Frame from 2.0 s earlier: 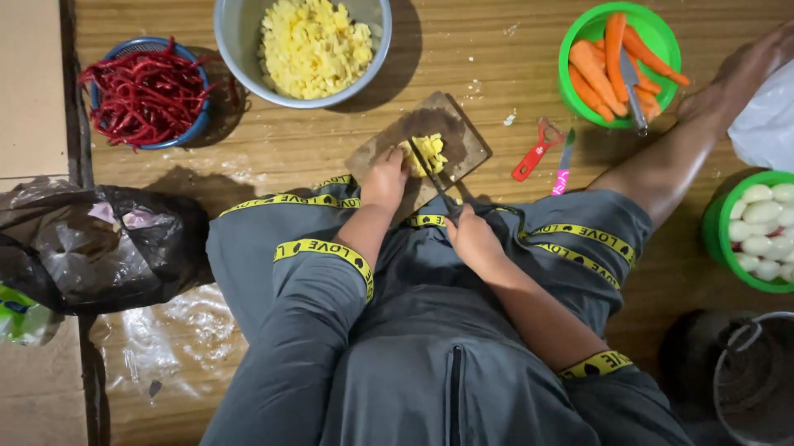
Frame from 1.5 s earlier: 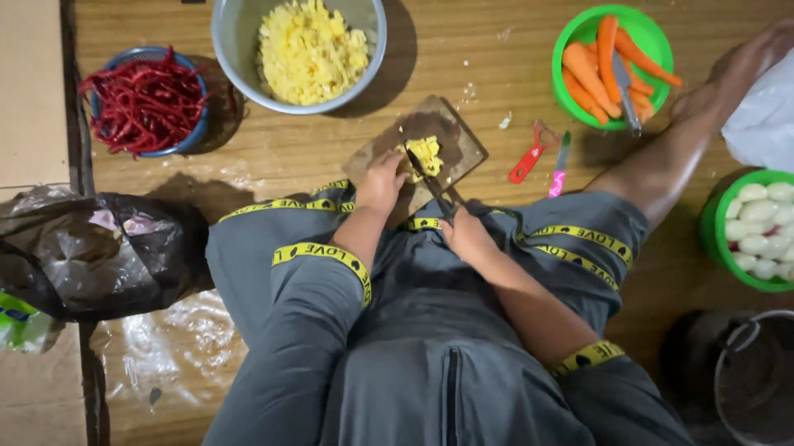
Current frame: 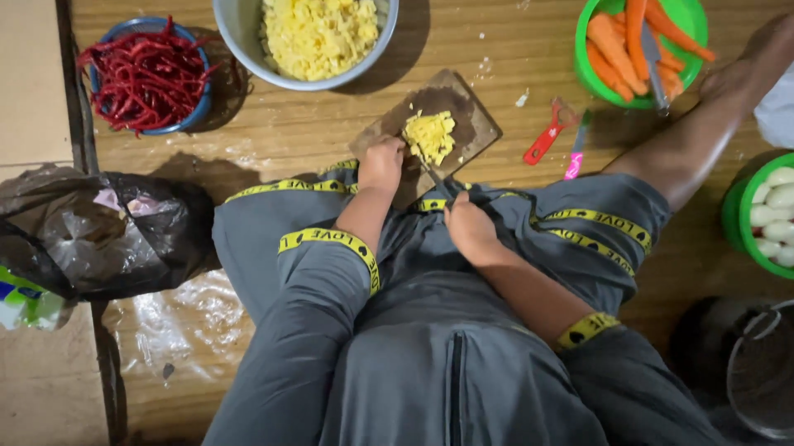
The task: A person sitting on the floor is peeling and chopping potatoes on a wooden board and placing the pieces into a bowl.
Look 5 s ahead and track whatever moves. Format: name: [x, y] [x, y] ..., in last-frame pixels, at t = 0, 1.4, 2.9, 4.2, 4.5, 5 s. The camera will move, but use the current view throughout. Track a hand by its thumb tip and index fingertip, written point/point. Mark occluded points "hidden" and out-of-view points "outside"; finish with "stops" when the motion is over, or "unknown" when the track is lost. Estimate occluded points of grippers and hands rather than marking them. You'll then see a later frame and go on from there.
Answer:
wooden cutting board: [427, 134] [427, 134] [416, 145] [409, 149] [418, 158] [401, 34]
large black knife: [435, 178] [454, 177] [513, 154] [489, 143] [488, 152] outside
small pile of diced potato: [431, 135] [431, 135] [431, 135] [431, 135] [415, 154] [382, 16]
left hand: [401, 150]/[402, 146] [436, 179]/[433, 157] [472, 193]/[470, 192] [418, 165]/[405, 122] [378, 131]/[371, 138] [343, 30]/[359, 41]
right hand: [448, 211]/[466, 208] [478, 205]/[494, 190] [516, 203]/[529, 220] [461, 174]/[471, 178] [448, 177]/[463, 176] [470, 40]/[495, 46]

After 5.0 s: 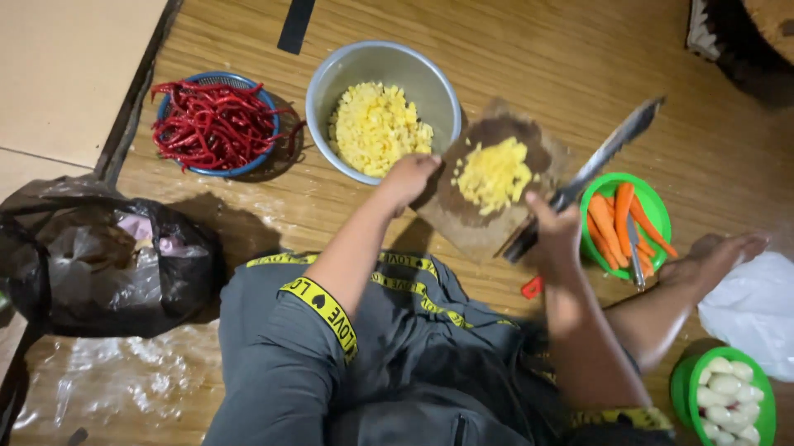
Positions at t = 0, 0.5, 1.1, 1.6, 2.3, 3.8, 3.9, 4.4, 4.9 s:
wooden cutting board: [490, 181] [429, 97] [418, 87] [410, 91] [412, 78] [476, 240] [478, 240] [471, 235] [446, 217]
large black knife: [583, 177] [452, 28] [426, 26] [438, 25] [465, 21] [528, 231] [530, 238] [510, 252] hidden
small pile of diced potato: [494, 173] [400, 69] hidden hidden hidden hidden hidden hidden hidden
left hand: [445, 162]/[447, 170] [442, 133]/[441, 94] [424, 108]/[406, 65] [400, 108]/[377, 117] [375, 122]/[379, 98] [387, 141]/[386, 124] [393, 128]/[372, 98] [387, 109]/[377, 114] [358, 137]/[356, 117]
right hand: [532, 197]/[547, 207] [447, 80]/[458, 74] [435, 79]/[451, 71] [437, 84]/[457, 77] [446, 68]/[463, 60] [508, 255]/[517, 260] [506, 259]/[519, 274] [502, 263]/[519, 265] [421, 164]/[423, 162]

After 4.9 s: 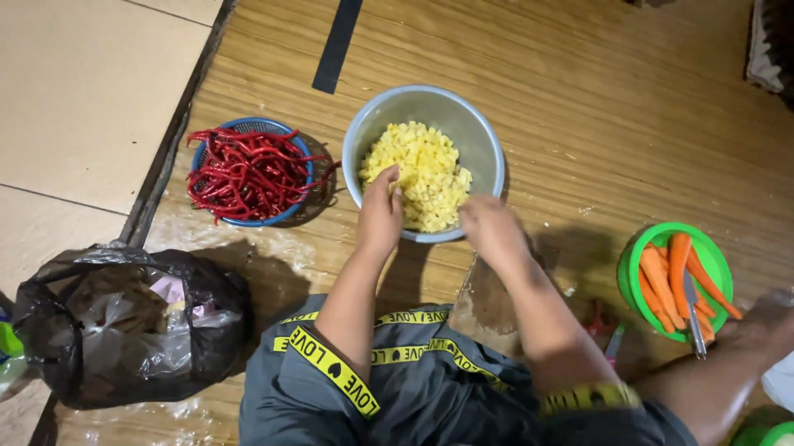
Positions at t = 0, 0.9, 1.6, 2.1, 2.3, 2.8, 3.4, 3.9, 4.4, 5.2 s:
gray-blue bowl of diced potatoes: [424, 164] [433, 209] stops
round peeled potato: hidden hidden hidden hidden hidden [428, 184] [413, 181] [401, 166] [384, 160] [371, 153]
oval peeled potato: hidden hidden hidden hidden hidden hidden hidden [433, 231] [455, 192] hidden
left hand: [397, 193]/[395, 169] [399, 173]/[374, 175] [407, 179]/[396, 178] [407, 175]/[396, 172] [406, 178]/[393, 175] [420, 164]/[415, 170] [430, 202]/[403, 149] [420, 182]/[392, 142] [400, 171]/[384, 139] [386, 157]/[363, 138]
right hand: [462, 217]/[463, 213] [420, 172]/[449, 187] [422, 224]/[425, 209] [413, 239]/[423, 188] [412, 237]/[419, 187] [460, 173]/[449, 163] [421, 262]/[449, 230] [448, 218]/[454, 189] [452, 217]/[466, 169] [437, 204]/[433, 204]

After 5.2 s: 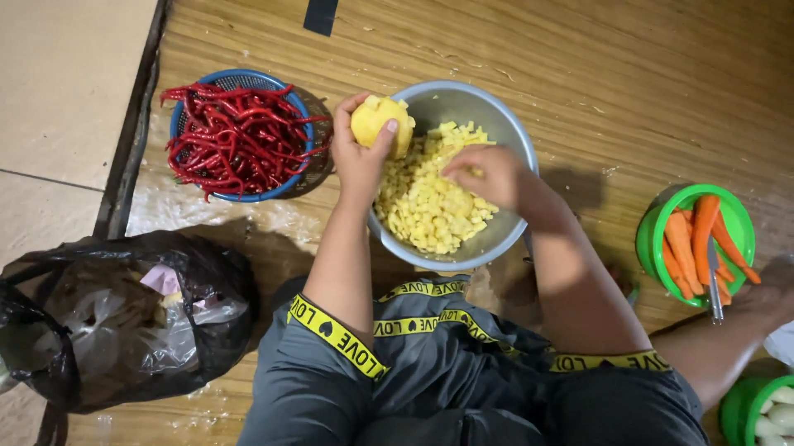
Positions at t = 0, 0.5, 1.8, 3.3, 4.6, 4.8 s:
round peeled potato: [380, 124] [428, 156] [532, 162] [595, 273] stops
oval peeled potato: hidden hidden [458, 210] [442, 173] [414, 170] [403, 154]
left hand: [393, 122]/[364, 97] [402, 128]/[419, 128] [445, 214]/[445, 193] [451, 191]/[435, 155] [400, 139]/[399, 124] [385, 120]/[383, 125]
right hand: [452, 177]/[446, 176] [440, 158]/[435, 148] [496, 174]/[541, 140] [482, 166]/[470, 162] [478, 209]/[496, 172] [467, 273]/[466, 259]

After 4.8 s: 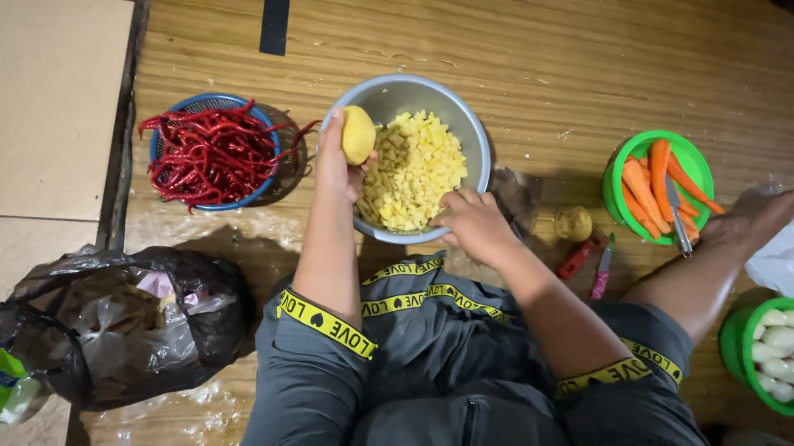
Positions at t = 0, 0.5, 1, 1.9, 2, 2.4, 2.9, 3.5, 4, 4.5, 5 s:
large black knife: hidden hidden [481, 205] [477, 276] [478, 275] [479, 276] [465, 252] [476, 268] [462, 251] [463, 263] [471, 267]
gray-blue bowl of diced potatoes: [406, 159] [366, 92] stops
oval peeled potato: [357, 134] [354, 130] [417, 236] [444, 231] [445, 230] [442, 224] [446, 218] [439, 218] [447, 218] [446, 219] [446, 226]
left hand: [336, 108]/[340, 117] [321, 109]/[353, 113] [402, 224]/[408, 224] [450, 232]/[430, 211] [451, 231]/[430, 210] [449, 223]/[428, 206] [450, 218]/[429, 201] [447, 218]/[431, 201] [450, 215]/[432, 203] [451, 216]/[432, 203] [451, 224]/[435, 206]
right hand: [443, 238]/[440, 225] [480, 136]/[470, 132] [489, 251]/[509, 238] [491, 310]/[497, 306] [487, 312]/[497, 308] [485, 315]/[498, 313] [468, 279]/[482, 278] [486, 313]/[501, 310] [467, 285]/[482, 282] [470, 298]/[482, 291] [482, 306]/[492, 303]

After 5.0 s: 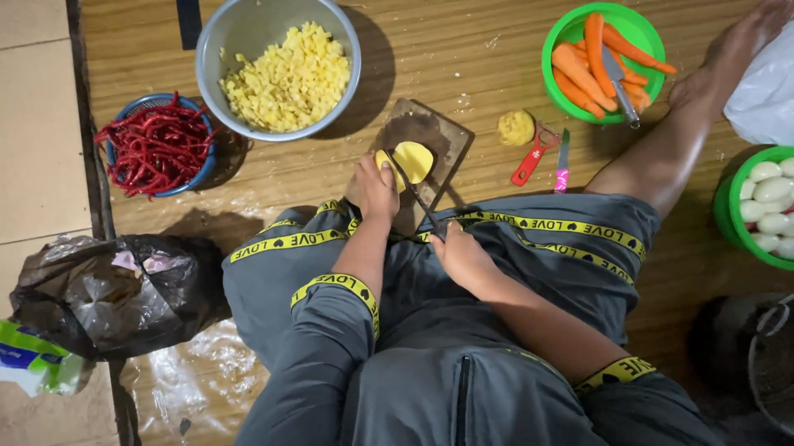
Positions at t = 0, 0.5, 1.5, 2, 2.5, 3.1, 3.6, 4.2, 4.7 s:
large black knife: [419, 201] [408, 193] [451, 180] [426, 119] [431, 117] [443, 135] [415, 214] [405, 200] [414, 205]
oval peeled potato: [388, 170] [382, 163] [394, 169] [397, 170] [385, 174] [385, 183] [384, 187] [385, 176] [380, 175]
stack of potato slices: [413, 161] [413, 161] [413, 161] [409, 171] [424, 168] [428, 140] stops
left hand: [388, 165]/[375, 155] [383, 162]/[374, 152] [390, 161]/[384, 151] [392, 165]/[386, 152] [384, 189]/[375, 172] [390, 178]/[370, 167] [381, 177]/[371, 170] [378, 168]/[369, 165] [377, 164]/[369, 163]
right hand: [435, 234]/[454, 233] [430, 232]/[449, 224] [443, 205]/[468, 216] [411, 168]/[425, 161] [429, 172]/[447, 155] [438, 176]/[462, 167] [435, 242]/[449, 245] [417, 226]/[435, 220] [435, 245]/[452, 244]

